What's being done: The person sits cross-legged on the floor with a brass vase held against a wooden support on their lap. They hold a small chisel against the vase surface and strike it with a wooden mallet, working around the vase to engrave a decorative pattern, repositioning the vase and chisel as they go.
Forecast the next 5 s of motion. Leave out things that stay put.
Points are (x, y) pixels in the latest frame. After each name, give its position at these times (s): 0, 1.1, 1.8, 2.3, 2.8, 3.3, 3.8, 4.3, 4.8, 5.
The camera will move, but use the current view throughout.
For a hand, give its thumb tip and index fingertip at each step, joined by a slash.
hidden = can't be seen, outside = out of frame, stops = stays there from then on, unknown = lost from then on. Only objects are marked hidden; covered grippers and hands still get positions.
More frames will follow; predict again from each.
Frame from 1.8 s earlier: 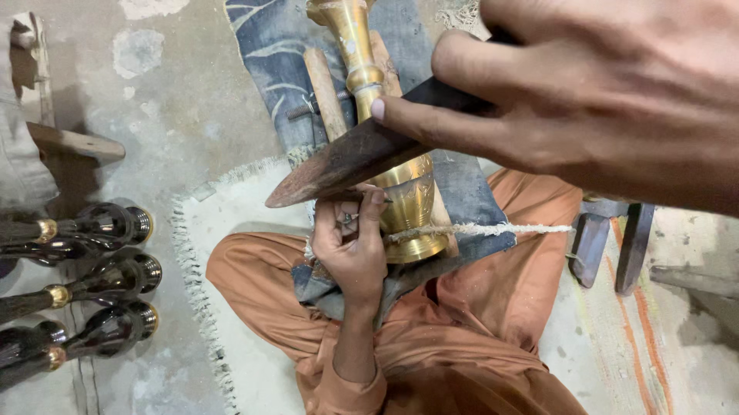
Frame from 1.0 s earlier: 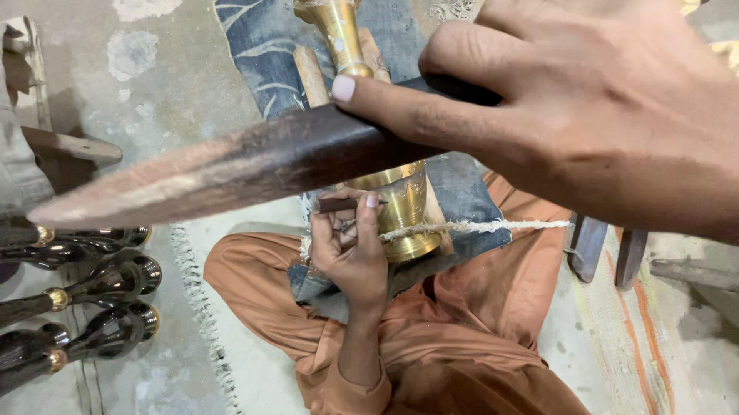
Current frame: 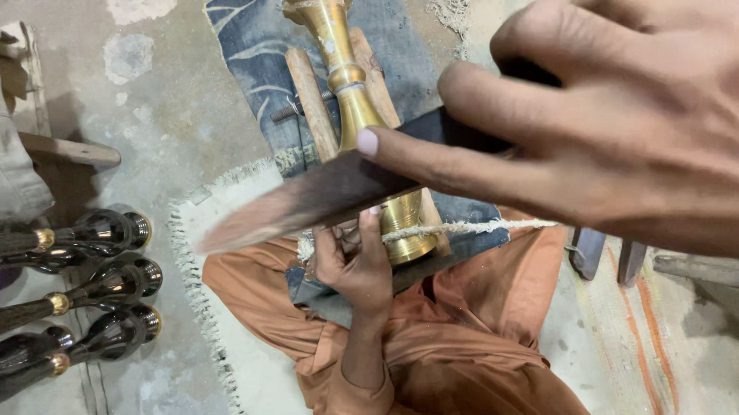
dark wooden mallet stick: (375, 171) (418, 119) (446, 164) (453, 156) (451, 164) (439, 188) (431, 204) (481, 161) (474, 119) (461, 107)
small dark chisel: hidden (360, 202) (365, 211) (369, 218) hidden hidden hidden (307, 229) (341, 170) (345, 167)
left hand: (368, 208)/(352, 202) (384, 202)/(369, 201) (384, 201)/(369, 196) (386, 202)/(376, 193) (384, 207)/(376, 202) (389, 221)/(385, 218) (391, 226)/(387, 242) (339, 219)/(310, 207) (366, 175)/(340, 141) (371, 176)/(349, 141)
right hand: (539, 141)/(402, 141) (594, 167)/(533, 102) (577, 155)/(505, 105) (592, 158)/(520, 104) (578, 162)/(511, 100) (570, 173)/(512, 126) (568, 187)/(522, 142) (618, 167)/(572, 121) (578, 135)/(520, 87) (579, 122)/(514, 78)

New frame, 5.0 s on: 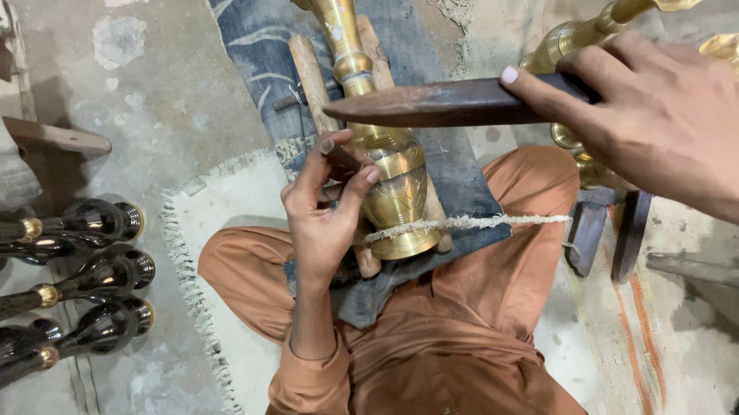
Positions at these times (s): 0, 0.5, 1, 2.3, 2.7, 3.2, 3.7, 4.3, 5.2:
dark wooden mallet stick: (464, 101) (337, 86) hidden (382, 151) (408, 150) (412, 157) (438, 165) (378, 177) (456, 125)
small dark chisel: (346, 160) (344, 169) (344, 171) hidden hidden hidden hidden hidden (379, 180)
left hand: (372, 170)/(351, 134) (369, 173)/(353, 163) (367, 173)/(350, 161) (367, 189)/(351, 179) (364, 195)/(343, 183) (371, 198)/(354, 191) (366, 203)/(348, 201) (367, 202)/(353, 198) (389, 187)/(377, 168)
right hand: (582, 120)/(519, 73) (553, 90)/(457, 47) unknown

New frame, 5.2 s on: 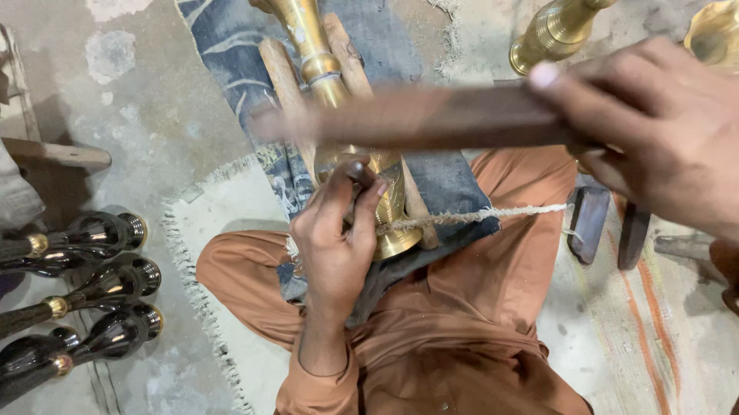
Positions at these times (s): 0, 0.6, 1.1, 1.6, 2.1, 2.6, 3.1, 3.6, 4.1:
dark wooden mallet stick: (439, 118) (418, 116) (396, 131) (367, 131) (496, 109) (549, 156) (560, 173) (575, 177) (529, 191)
small dark chisel: (364, 179) (358, 191) (364, 197) (371, 202) (269, 209) (295, 96) (292, 98) (391, 113) (410, 144)
brass vase with grey bands: (349, 152) (349, 152) (349, 152) (349, 152) (349, 152) (349, 139) (352, 146) (342, 134) (342, 134)
left hand: (375, 184)/(361, 166) (376, 190)/(365, 181) (376, 194)/(368, 181) (381, 203)/(374, 196) (307, 196)/(277, 182) (326, 93)/(312, 96) (334, 100)/(305, 103) (394, 141)/(388, 123) (418, 168)/(425, 154)
right hand: (581, 137)/(548, 57) (589, 144)/(554, 66) (575, 146)/(534, 85) (542, 151)/(501, 77) (588, 146)/(596, 77) (528, 229)/(538, 201) (531, 240)/(543, 214) (535, 253)/(547, 222) (515, 252)/(538, 203)

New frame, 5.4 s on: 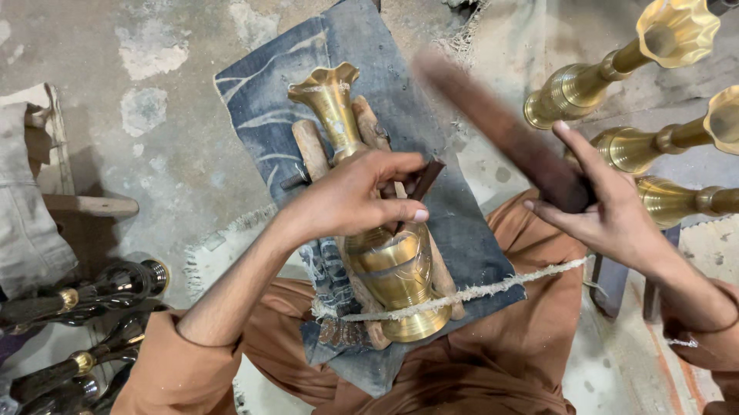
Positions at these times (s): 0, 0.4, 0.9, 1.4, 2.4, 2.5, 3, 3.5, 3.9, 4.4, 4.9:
dark wooden mallet stick: (506, 133) (496, 97) (477, 105) (478, 118) (480, 131) (479, 103) (508, 65) (500, 76) (482, 103) (556, 88) (498, 149)
small dark chisel: (418, 195) (408, 188) (401, 187) (401, 188) (397, 188) (396, 191) (395, 192) (395, 198) (396, 205) (400, 225) (399, 226)
left hand: (426, 216)/(422, 193) (420, 207)/(410, 182) (413, 205)/(399, 169) (413, 205)/(398, 176) (413, 205)/(399, 176) (412, 207)/(398, 180) (410, 209)/(393, 186) (412, 213)/(394, 188) (412, 217)/(394, 190) (409, 239)/(400, 215) (408, 238)/(401, 213)
right hand: (534, 210)/(555, 127) (534, 191)/(534, 104) (541, 187)/(527, 93) (544, 181)/(525, 88) (559, 175)/(524, 94) (561, 173)/(533, 84) (560, 167)/(531, 77) (559, 167)/(536, 71) (567, 174)/(544, 86) (582, 177)/(632, 70) (578, 185)/(591, 101)

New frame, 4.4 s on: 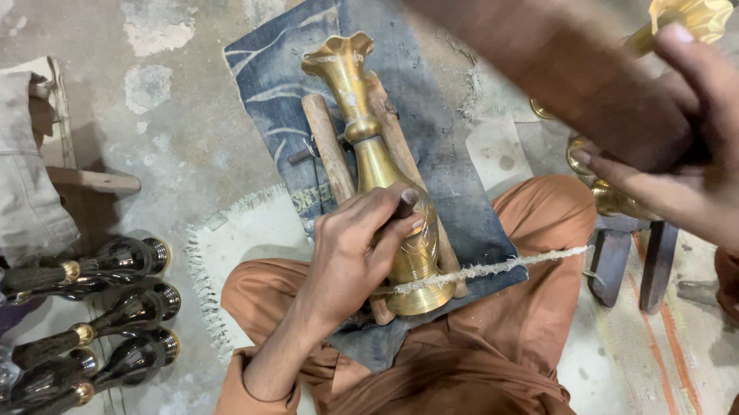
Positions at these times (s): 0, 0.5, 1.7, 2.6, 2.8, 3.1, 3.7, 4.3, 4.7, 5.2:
dark wooden mallet stick: (566, 71) (505, 133) (478, 171) (514, 152) (526, 145) (495, 196) (569, 180) (569, 207) (574, 208) (628, 244)
small dark chisel: (405, 205) (403, 206) (398, 214) (403, 220) (405, 217) (404, 219) (309, 131) (315, 130) (301, 127) (467, 219)
brass vase with grey bands: (381, 182) (381, 182) (381, 182) (381, 182) (381, 182) (381, 182) (381, 182) (377, 194) (376, 201) (371, 203)
left hand: (413, 219)/(405, 196) (413, 218)/(406, 194) (410, 225)/(398, 207) (408, 239)/(405, 210) (411, 238)/(406, 209) (409, 233)/(400, 208) (327, 137)/(330, 142) (363, 135)/(333, 129) (339, 141)/(317, 136) (464, 252)/(483, 219)
right hand: (587, 163)/(642, 53) (582, 171)/(600, 84) (573, 188)/(565, 112) (585, 212)/(584, 135) (586, 212)/(586, 139) (587, 224)/(580, 163) (546, 258)/(569, 227) (534, 280)/(548, 264) (538, 279)/(553, 262) (549, 312)/(573, 285)

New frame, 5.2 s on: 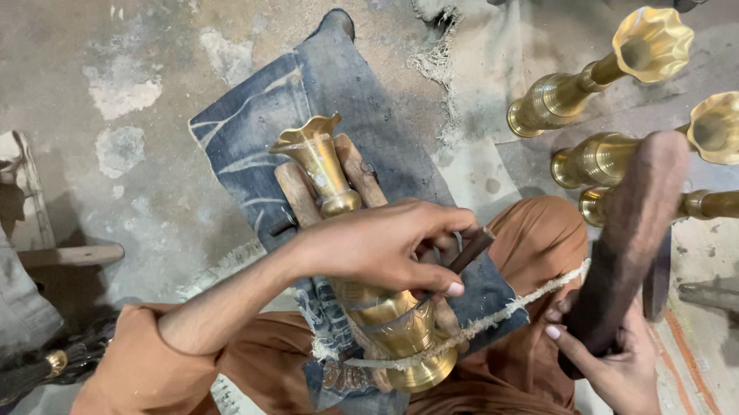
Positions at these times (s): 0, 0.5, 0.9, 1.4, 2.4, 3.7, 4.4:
dark wooden mallet stick: (624, 254) (595, 288) (649, 305) (590, 311) (634, 295) (522, 282) (501, 278)
small dark chisel: (460, 263) (462, 295) (463, 303) (460, 305) (455, 291) (441, 283) (430, 283)
left hand: (461, 300)/(476, 260) (441, 328)/(499, 304) (441, 332)/(503, 318) (434, 331)/(493, 317) (428, 318)/(479, 292) (424, 310)/(464, 276) (418, 311)/(449, 279)
right hand: (555, 330)/(575, 299) (547, 337)/(589, 310) (547, 339)/(600, 322) (519, 332)/(566, 313) (514, 327)/(552, 307) (528, 304)/(562, 275) (536, 295)/(555, 271)

